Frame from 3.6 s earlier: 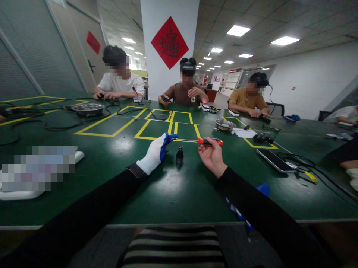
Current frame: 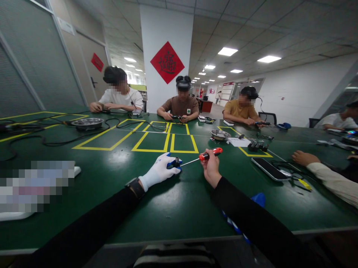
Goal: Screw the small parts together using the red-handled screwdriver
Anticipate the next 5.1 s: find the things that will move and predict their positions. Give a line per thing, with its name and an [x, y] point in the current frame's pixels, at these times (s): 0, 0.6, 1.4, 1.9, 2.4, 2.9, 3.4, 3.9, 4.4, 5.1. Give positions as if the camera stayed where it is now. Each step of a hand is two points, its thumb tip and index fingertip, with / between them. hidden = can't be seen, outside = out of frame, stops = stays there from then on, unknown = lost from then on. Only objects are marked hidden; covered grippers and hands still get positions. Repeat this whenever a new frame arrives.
red-handled screwdriver: [205, 156] [208, 160] [201, 156] [199, 151] [203, 149] [198, 154] [199, 154] [195, 148] [200, 150] [198, 147]
left hand: [181, 170]/[182, 165] [179, 169]/[181, 163] [180, 169]/[182, 162] [180, 170]/[181, 164] [181, 175]/[180, 155] [181, 172]/[181, 163] [181, 171]/[180, 165] stops
right hand: [207, 149]/[207, 153] [211, 149]/[211, 154] [203, 147]/[196, 151] [204, 145]/[199, 142] [202, 149]/[199, 145] [193, 157]/[191, 152] [193, 157]/[191, 151] [192, 155]/[190, 146] [192, 154]/[194, 149] [193, 153]/[195, 144]

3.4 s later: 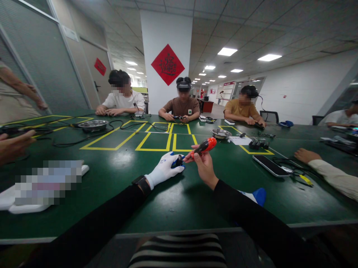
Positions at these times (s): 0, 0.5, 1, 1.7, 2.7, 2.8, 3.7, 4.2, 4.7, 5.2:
right hand: [195, 153]/[193, 148] [194, 151]/[192, 143] [194, 150]/[195, 146] [195, 149]/[196, 141] [193, 151]/[198, 150] [195, 153]/[198, 146] [196, 152]/[195, 149] [194, 150]/[195, 148] [197, 149]/[197, 142] [196, 150]/[196, 142]

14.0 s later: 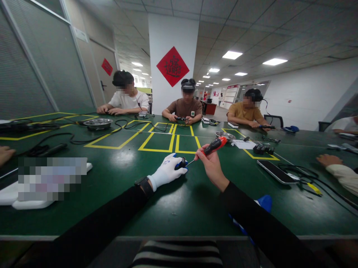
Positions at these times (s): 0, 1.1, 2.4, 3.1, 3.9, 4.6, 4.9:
right hand: [199, 152]/[203, 148] [198, 153]/[203, 144] [197, 155]/[197, 150] [197, 157]/[196, 152] [195, 157]/[196, 152] [197, 153]/[203, 151] [200, 154]/[202, 147]

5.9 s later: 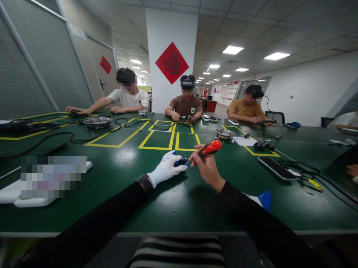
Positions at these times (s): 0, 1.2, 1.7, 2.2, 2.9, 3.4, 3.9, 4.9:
red-handled screwdriver: [204, 151] [221, 150] [221, 150] [217, 151] [213, 150] stops
small black part assembly: [181, 161] [182, 162] [181, 161] [136, 137] [127, 145] [130, 143] [145, 149] [184, 165]
left hand: [188, 167]/[185, 165] [188, 171]/[186, 161] [186, 169]/[184, 160] [143, 141]/[136, 138] [123, 148]/[125, 144] [127, 140]/[129, 143] unknown
right hand: [194, 154]/[194, 151] [213, 148]/[213, 148] [213, 148]/[213, 148] [208, 150]/[209, 150] [205, 151]/[206, 150] [204, 151]/[204, 150] [204, 152]/[204, 150] [207, 148]/[207, 150]

